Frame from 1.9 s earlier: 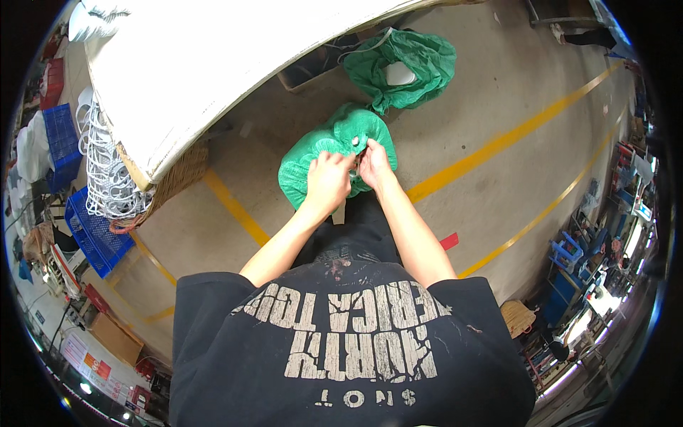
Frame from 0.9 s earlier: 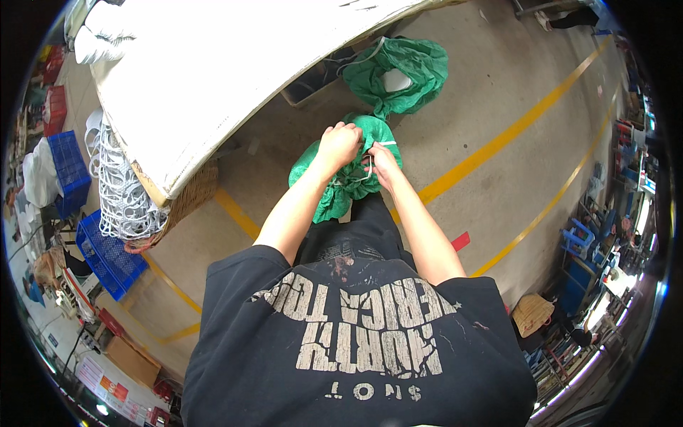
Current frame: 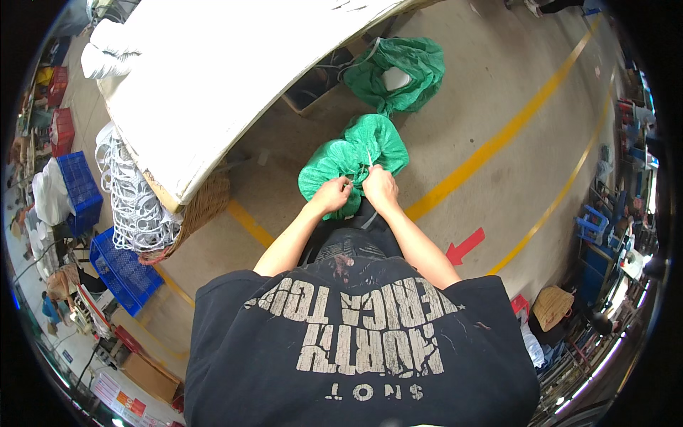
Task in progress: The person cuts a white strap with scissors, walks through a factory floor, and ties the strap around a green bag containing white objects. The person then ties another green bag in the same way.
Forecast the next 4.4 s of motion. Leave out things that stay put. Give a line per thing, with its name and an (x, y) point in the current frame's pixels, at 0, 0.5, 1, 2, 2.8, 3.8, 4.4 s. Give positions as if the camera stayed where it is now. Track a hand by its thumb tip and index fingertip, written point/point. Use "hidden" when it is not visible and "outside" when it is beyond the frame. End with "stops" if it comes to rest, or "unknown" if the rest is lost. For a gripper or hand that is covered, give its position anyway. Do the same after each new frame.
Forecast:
thin white strap: (365, 171) (362, 187) (368, 167) (359, 164) (388, 127) (374, 143) (359, 157)
small white card tag: hidden hidden hidden hidden hidden (343, 149) (367, 178)
left hand: (352, 186)/(352, 185) (364, 170)/(356, 169) (352, 164)/(353, 164) (345, 163)/(351, 157) (347, 127)/(352, 122) (330, 131)/(331, 130) (355, 158)/(353, 153)
right hand: (370, 172)/(373, 175) (366, 205)/(366, 203) (381, 165)/(381, 161) (356, 172)/(359, 168) (382, 127)/(375, 136) (378, 140)/(375, 139) (372, 161)/(372, 156)

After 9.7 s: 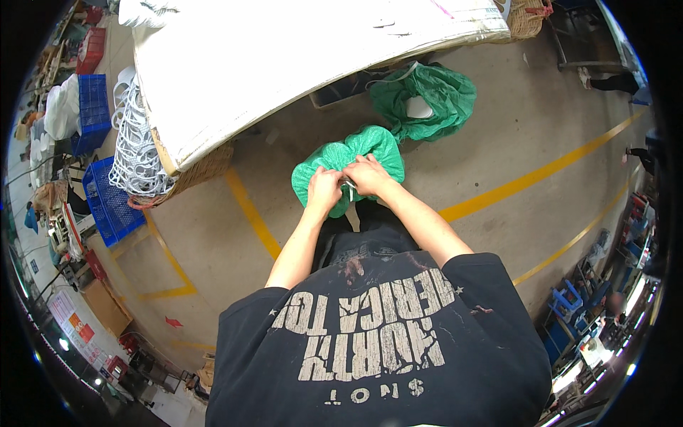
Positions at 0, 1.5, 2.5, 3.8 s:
thin white strap: (347, 180) (348, 183) (337, 169) (350, 182)
small white card tag: (351, 191) (354, 186) (346, 174) (358, 176)
left hand: (340, 181)/(342, 180) (335, 186)/(346, 182) (328, 164)/(330, 161) (261, 196)/(265, 194)
right hand: (352, 181)/(351, 178) (359, 182)/(353, 176) (355, 176)/(353, 173) (323, 192)/(335, 187)

